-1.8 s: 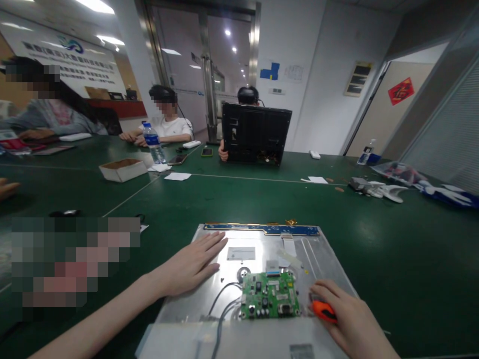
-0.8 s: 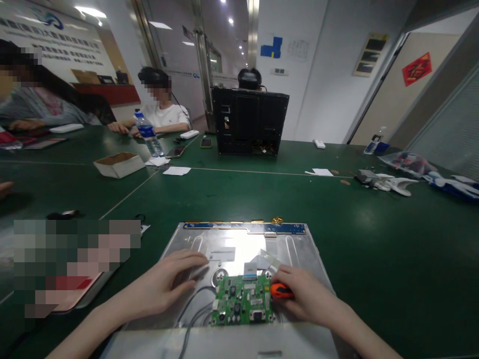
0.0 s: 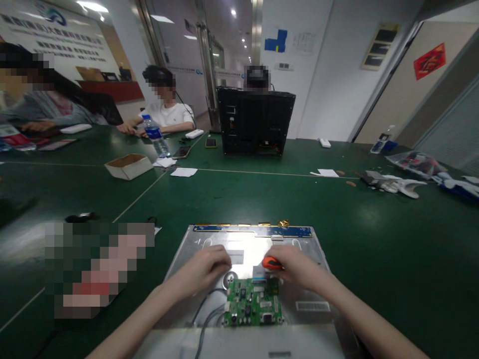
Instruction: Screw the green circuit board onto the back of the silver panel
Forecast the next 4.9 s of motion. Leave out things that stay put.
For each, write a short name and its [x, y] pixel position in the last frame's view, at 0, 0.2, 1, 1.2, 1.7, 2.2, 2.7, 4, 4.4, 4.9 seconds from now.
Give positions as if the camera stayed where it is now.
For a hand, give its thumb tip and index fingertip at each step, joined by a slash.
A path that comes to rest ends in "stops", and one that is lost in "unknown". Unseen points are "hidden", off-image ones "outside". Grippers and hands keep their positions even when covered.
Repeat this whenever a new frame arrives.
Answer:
orange and black screwdriver: [274, 264] [247, 257] [287, 325] [291, 319] [293, 280] [294, 318] [302, 330] [301, 300] [292, 293] [288, 292]
green circuit board: [253, 302] [253, 302] [253, 306] [255, 305] [254, 274] [255, 305] [255, 309] [252, 296] stops
left hand: [159, 269]/[161, 277] [164, 271]/[162, 275] [154, 297]/[169, 295] [156, 295]/[172, 293] [161, 280]/[164, 288] [149, 294]/[168, 289] [152, 296]/[170, 290] [148, 293]/[161, 278] [145, 297]/[160, 281] [145, 296]/[160, 282]
right hand: [206, 274]/[201, 274] [182, 268]/[177, 264] [215, 308]/[200, 302] [217, 302]/[205, 297] [218, 286]/[206, 282] [220, 302]/[209, 298] [235, 332]/[208, 303] [236, 305]/[220, 282] [235, 310]/[214, 282] [234, 312]/[214, 283]

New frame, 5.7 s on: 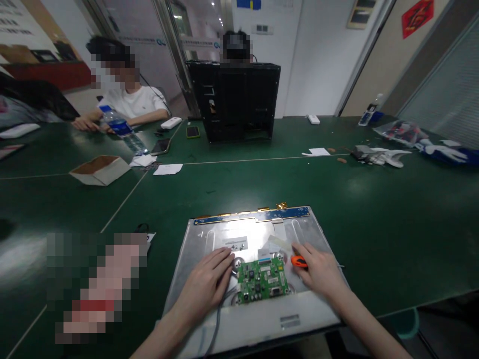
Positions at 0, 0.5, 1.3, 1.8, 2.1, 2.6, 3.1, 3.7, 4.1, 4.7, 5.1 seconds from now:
orange and black screwdriver: [302, 262] [300, 252] [283, 230] [281, 231] [275, 229] [258, 229] [245, 223] [237, 222] [229, 235] [226, 237] [224, 239]
left hand: [162, 272]/[170, 260] [162, 259]/[168, 255] [164, 234]/[166, 236] [162, 243]/[162, 245] [168, 256]/[167, 258] [172, 262]/[173, 263] stops
right hand: [229, 267]/[223, 252] [226, 260]/[221, 248] [208, 208]/[200, 234] [210, 210]/[201, 234] [209, 211]/[200, 233] [206, 215]/[199, 235] [200, 214]/[201, 225] [187, 229]/[200, 211] [181, 248]/[189, 228] [180, 251]/[188, 230] [180, 257]/[183, 231]

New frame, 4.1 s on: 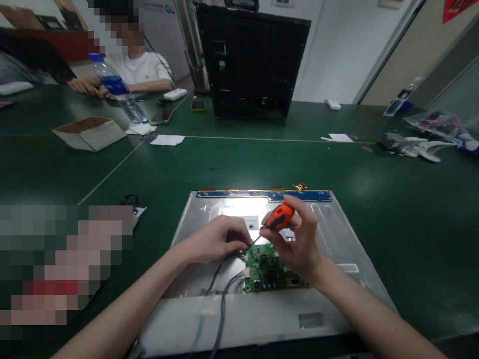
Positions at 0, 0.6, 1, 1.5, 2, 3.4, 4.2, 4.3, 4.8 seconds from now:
orange and black screwdriver: [275, 221] [274, 224] [267, 226] [266, 228] stops
right hand: [197, 235]/[215, 207] [196, 239]/[215, 208] [194, 247]/[206, 209] [193, 244]/[204, 216] [196, 245]/[204, 213] [193, 244]/[200, 215] [193, 244]/[201, 215] [190, 246]/[200, 218] [194, 246]/[200, 215]

